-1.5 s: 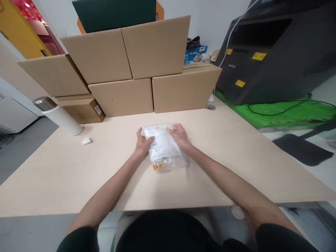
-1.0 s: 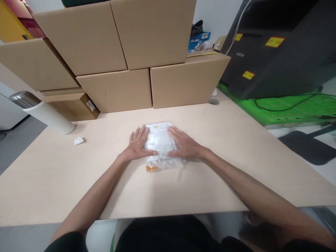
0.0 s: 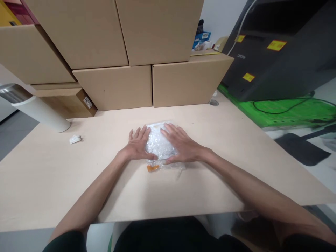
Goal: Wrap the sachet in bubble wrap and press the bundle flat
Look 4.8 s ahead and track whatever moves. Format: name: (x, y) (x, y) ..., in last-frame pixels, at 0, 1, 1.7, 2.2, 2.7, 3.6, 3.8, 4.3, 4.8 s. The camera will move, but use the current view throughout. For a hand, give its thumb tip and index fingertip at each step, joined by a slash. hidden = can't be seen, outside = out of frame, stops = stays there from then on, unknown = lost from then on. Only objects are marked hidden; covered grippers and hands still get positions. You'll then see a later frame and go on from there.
white sachet with yellow circles: (161, 142) (160, 143) (168, 143) (161, 144) (139, 149) (145, 153) (156, 157) (156, 157) (134, 157)
clear bubble wrap sheet: (163, 148) (161, 147) (168, 146) (169, 141) (160, 147) (151, 139) (157, 143) (161, 144) (160, 141)
left hand: (157, 160)/(150, 129) (155, 160)/(149, 129) (169, 165)/(166, 138) unknown
right hand: (166, 164)/(162, 131) (166, 161)/(163, 133) (181, 138)/(177, 131) (184, 136)/(180, 124) (186, 138)/(181, 133) (160, 187)/(161, 153) (176, 157)/(173, 152) (187, 137)/(190, 134) (188, 134)/(190, 132)

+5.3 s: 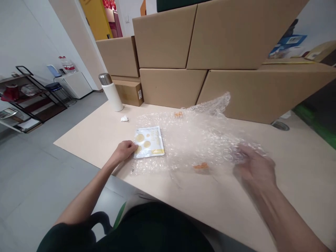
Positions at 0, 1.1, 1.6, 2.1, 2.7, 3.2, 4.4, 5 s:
white sachet with yellow circles: (149, 142) (149, 149) (148, 150) (153, 141) (148, 151) (149, 148) (192, 154) (220, 156)
clear bubble wrap sheet: (192, 141) (194, 146) (192, 147) (196, 146) (195, 147) (192, 147) (205, 147) (218, 146)
left hand: (139, 148)/(134, 151) (136, 151)/(130, 159) (139, 159)/(134, 164) (144, 144)/(139, 149) (139, 147)/(135, 151) (139, 146)/(133, 148) (165, 140)/(157, 131) (232, 176)/(241, 167)
right hand: (236, 146)/(246, 145) (155, 151)/(155, 142) (158, 163)/(153, 161) (163, 153)/(161, 156) (149, 170)/(147, 170) (139, 169)/(146, 163) (186, 147)/(188, 160) (243, 159)/(238, 158)

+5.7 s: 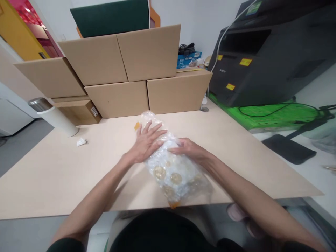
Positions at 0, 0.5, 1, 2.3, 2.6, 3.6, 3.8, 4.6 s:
white sachet with yellow circles: (172, 170) (159, 151) (157, 151) (157, 152) (156, 151) (134, 137) (135, 140) (140, 159)
clear bubble wrap sheet: (170, 161) (161, 154) (159, 153) (158, 154) (158, 153) (148, 135) (143, 140) (165, 160)
left hand: (164, 143)/(168, 133) (142, 140)/(152, 139) (150, 149)/(150, 138) (148, 168)/(147, 137) (149, 167)/(146, 137) (126, 149)/(127, 143) unknown
right hand: (170, 150)/(168, 148) (161, 133)/(164, 137) (159, 147)/(158, 135) (169, 169)/(161, 138) (168, 167)/(162, 138) (171, 127)/(172, 123) (174, 126)/(176, 121) (190, 124)/(196, 124)

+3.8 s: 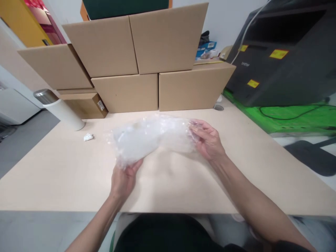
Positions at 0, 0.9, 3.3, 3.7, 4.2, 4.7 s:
white sachet with yellow circles: (145, 138) (149, 158) (129, 159) (124, 164) (129, 157) (156, 153)
clear bubble wrap sheet: (155, 139) (176, 161) (174, 154) (163, 151) (161, 147) (168, 144)
right hand: (193, 127)/(194, 121) (205, 124)/(211, 124) (205, 123)/(214, 119) (132, 167)/(129, 162) (134, 165)/(131, 161) (170, 151)/(164, 146)

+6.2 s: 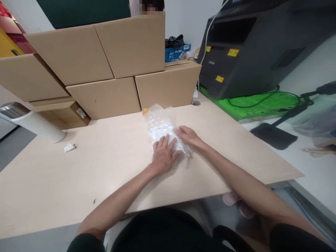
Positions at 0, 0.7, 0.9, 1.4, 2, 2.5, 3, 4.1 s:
white sachet with yellow circles: (166, 142) (161, 184) (160, 191) (134, 164) (150, 149) stops
clear bubble wrap sheet: (165, 134) (159, 180) (149, 191) (133, 163) (152, 153) stops
left hand: (180, 150)/(176, 139) (149, 154)/(155, 136) (137, 175)/(146, 164) unknown
right hand: (173, 130)/(177, 133) (160, 173)/(155, 170) (164, 186)/(156, 183) (145, 147)/(144, 138) (153, 137)/(157, 137) (153, 135)/(159, 138) (156, 137)/(162, 127) (163, 162)/(158, 131)

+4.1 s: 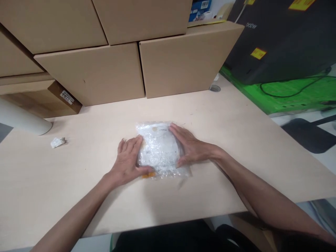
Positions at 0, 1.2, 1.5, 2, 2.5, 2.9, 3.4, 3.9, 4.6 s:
white sachet with yellow circles: (160, 149) (161, 152) (160, 152) (157, 148) (163, 152) (163, 153) (166, 144) (170, 147) (164, 144)
clear bubble wrap sheet: (161, 151) (160, 152) (160, 151) (160, 152) (166, 157) (166, 157) (167, 135) (180, 148) (186, 143)
left hand: (153, 170)/(144, 136) (147, 176)/(143, 137) (146, 175)/(143, 137) (145, 169)/(140, 136) (140, 149)/(137, 146) (140, 140)/(142, 137) (149, 119)/(139, 105) (197, 188)/(185, 155) (172, 177)/(178, 168)
right hand: (175, 167)/(168, 126) (177, 165)/(169, 128) (177, 165)/(169, 127) (175, 164)/(168, 125) (177, 142)/(177, 140) (188, 149)/(189, 143) (181, 135)/(176, 136) unknown

